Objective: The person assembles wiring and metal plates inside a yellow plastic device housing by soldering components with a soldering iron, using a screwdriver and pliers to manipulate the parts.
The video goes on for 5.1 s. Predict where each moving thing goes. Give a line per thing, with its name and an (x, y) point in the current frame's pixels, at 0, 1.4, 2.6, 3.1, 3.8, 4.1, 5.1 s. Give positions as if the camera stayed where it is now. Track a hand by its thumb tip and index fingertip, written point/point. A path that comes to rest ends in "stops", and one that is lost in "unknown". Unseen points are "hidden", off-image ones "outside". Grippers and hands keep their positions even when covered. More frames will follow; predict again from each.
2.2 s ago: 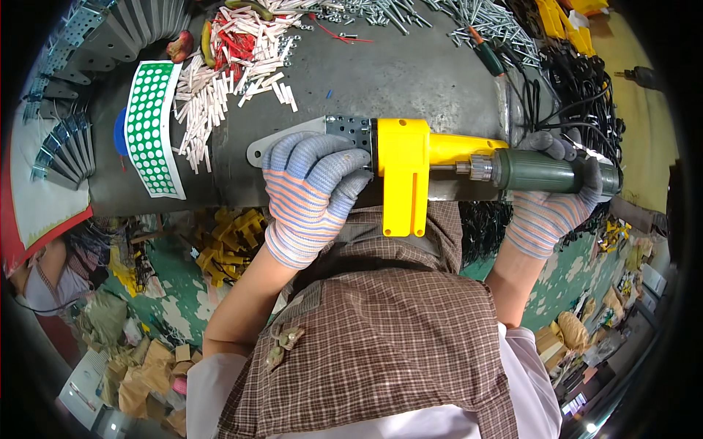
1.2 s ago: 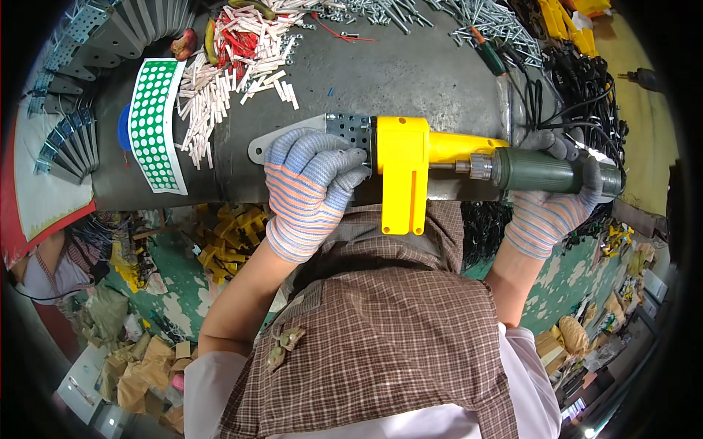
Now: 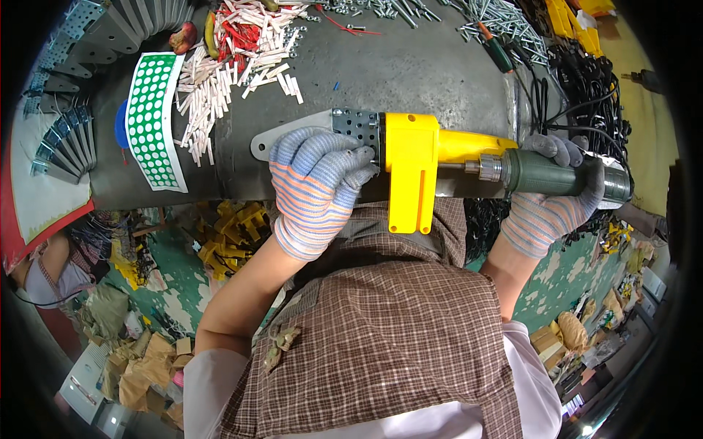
yellow-handled pliers: (223, 18) (223, 18) (223, 18) (215, 8) outside (345, 48) (327, 25)
left hand: (362, 170)/(360, 157) (357, 174)/(367, 160) (225, 69)/(226, 48) (206, 46)/(220, 26) (285, 107)/(311, 84) (376, 112)/(381, 84) (338, 43)/(332, 6)
right hand: (605, 178)/(588, 146) (591, 171)/(578, 141) (598, 178)/(577, 127) (593, 172)/(572, 136) (593, 173)/(574, 126) (594, 174)/(573, 126) unknown

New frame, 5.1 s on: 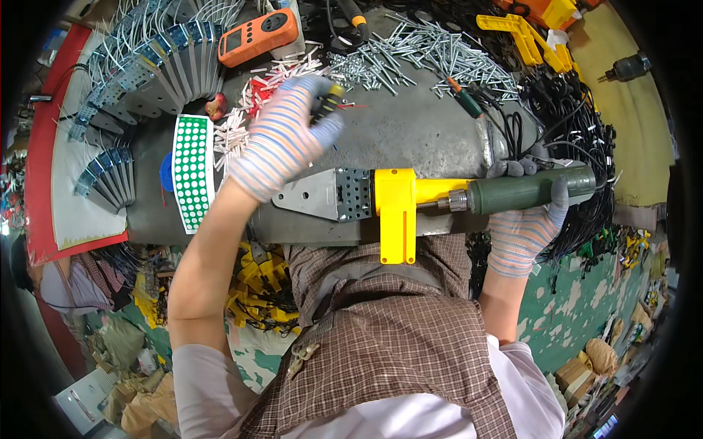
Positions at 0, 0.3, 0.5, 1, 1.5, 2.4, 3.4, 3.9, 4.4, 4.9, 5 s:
yellow-handled pliers: (327, 101) (335, 98) (259, 120) (277, 208) (318, 205) (332, 212) (299, 193) (346, 114) (259, 114) stops
left hand: (335, 117)/(329, 86) (340, 108)/(325, 91) (194, 105)/(220, 90) (199, 174)/(250, 151) (306, 211)/(329, 168) (279, 218)/(343, 170) (295, 211)/(338, 162) (276, 76)/(293, 73) (201, 92)/(210, 95) (222, 81)/(213, 78) (261, 110)/(245, 95)

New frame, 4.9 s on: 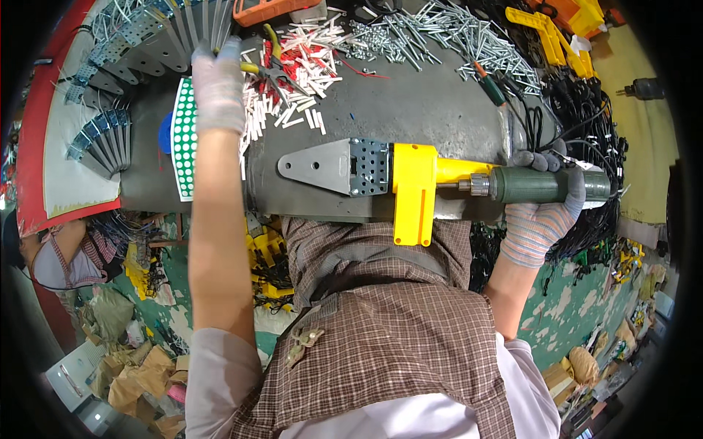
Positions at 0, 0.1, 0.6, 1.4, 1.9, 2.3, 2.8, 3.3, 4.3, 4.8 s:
yellow device with metal plate and cord: (410, 176) (410, 176) (410, 176) (406, 176) (406, 175) (410, 176) (410, 175) (409, 175) (411, 173) (398, 185)
green electric screwdriver: (540, 184) (540, 186) (538, 186) (542, 187) (541, 185) (541, 187) (543, 188) (541, 194) (544, 191) (570, 162)
left hand: (234, 41)/(224, 38) (275, 72)/(258, 56) (359, 192)/(361, 175) (355, 182)/(352, 163) (345, 173)/(345, 155) (362, 183)/(354, 174) (373, 191)/(365, 184) (374, 195)/(370, 185) (375, 194)/(379, 177) (356, 202)/(375, 149)
right hand: (579, 173)/(563, 146) (580, 174)/(564, 147) (582, 174)/(562, 146) (598, 219)/(579, 158) (599, 217)/(573, 155) (596, 212)/(574, 157) (600, 216)/(578, 157) (581, 184)/(568, 161) (581, 186)/(572, 155) (583, 146)/(573, 135)

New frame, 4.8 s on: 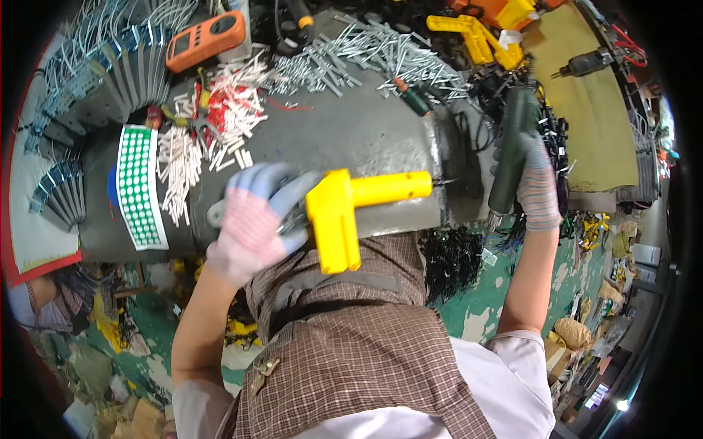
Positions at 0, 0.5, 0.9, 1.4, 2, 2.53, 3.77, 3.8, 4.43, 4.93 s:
yellow device with metal plate and cord: (332, 207) (265, 234) (248, 235) (264, 198) (233, 203) stops
green electric screwdriver: (511, 156) (497, 149) stops
green dot sticker sheet: (138, 188) (138, 188) (138, 188) (138, 188) (165, 181) (144, 211) (145, 178) (149, 184) (153, 193) (153, 193)
left hand: (299, 228)/(309, 175) (256, 257)/(228, 212) (276, 276)/(269, 247) (281, 249)/(261, 224) (137, 144)/(128, 151) (123, 232)/(114, 216) (124, 156)/(100, 128) (130, 154)/(100, 128) (243, 227)/(204, 189) outside
right hand: (522, 138)/(511, 129) (429, 106)/(438, 74) (263, 56)/(265, 46) outside (238, 14)/(238, 5) (184, 112)/(154, 67) (197, 149)/(195, 136) (204, 150)/(202, 137) (268, 173)/(249, 177) (330, 253)/(311, 246)

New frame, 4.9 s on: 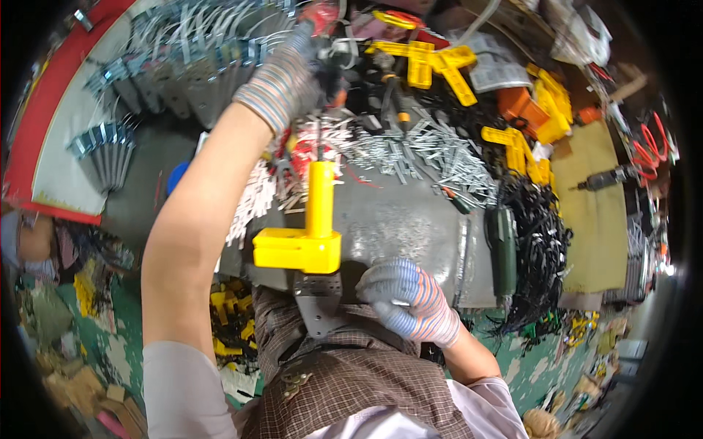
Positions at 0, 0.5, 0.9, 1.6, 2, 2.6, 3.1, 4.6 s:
yellow device with metal plate and cord: (314, 247) (201, 307) (155, 310) (152, 313) (152, 313) hidden hidden hidden
black ring gasket: hidden hidden hidden (436, 199) (428, 238) (428, 250) (432, 251) (387, 275)
metal heating plate with white wires: hidden hidden hidden hidden hidden (104, 153) (364, 267) (370, 270)
right hand: (376, 305)/(366, 296) (461, 129)/(465, 118) (474, 111)/(483, 109) (452, 207)/(452, 195) (439, 245)/(440, 239) (441, 254)/(437, 245) (443, 263)/(447, 257) (394, 293)/(397, 279)

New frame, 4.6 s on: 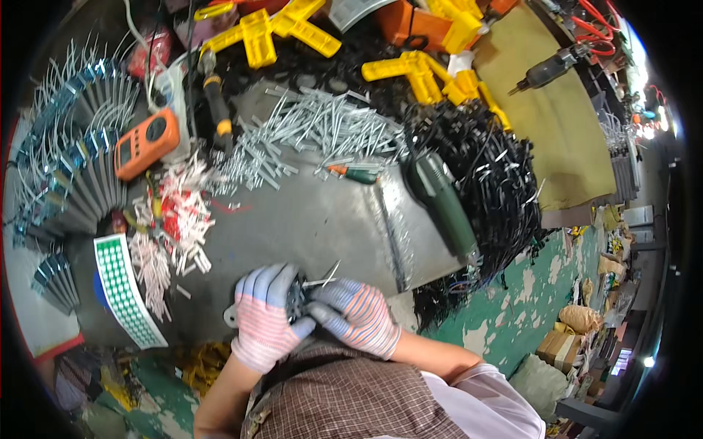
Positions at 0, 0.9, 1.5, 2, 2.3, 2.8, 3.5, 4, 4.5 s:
black ring gasket: (299, 296) (279, 300) (270, 305) (279, 301) (279, 298) (279, 301) hidden hidden hidden
metal heating plate with white wires: (275, 304) (267, 304) (261, 309) (268, 306) (268, 304) (267, 305) (280, 300) stops
bunch of yellow housing halves: (459, 83) (459, 83) (435, 77) (496, 43) (427, 34) (356, 72) stops
yellow housing half: (492, 106) (492, 106) (492, 106) (492, 106) (492, 106) (485, 102) (247, 236) (228, 242) (286, 256)
left hand: (310, 316)/(290, 268) (295, 314)/(272, 269) (291, 318)/(262, 274) (295, 318)/(271, 276) (294, 318)/(274, 277) (296, 316)/(271, 271) (268, 306)/(229, 256) (227, 294)/(202, 267) (267, 296)/(235, 268)
right hand: (313, 314)/(313, 295) (490, 99)/(489, 95) (462, 97)/(453, 78) (505, 67)/(489, 50) (474, 69)/(451, 26) (490, 125)/(482, 104) (309, 296)/(276, 273) (360, 138)/(355, 128) (348, 242)/(345, 228)

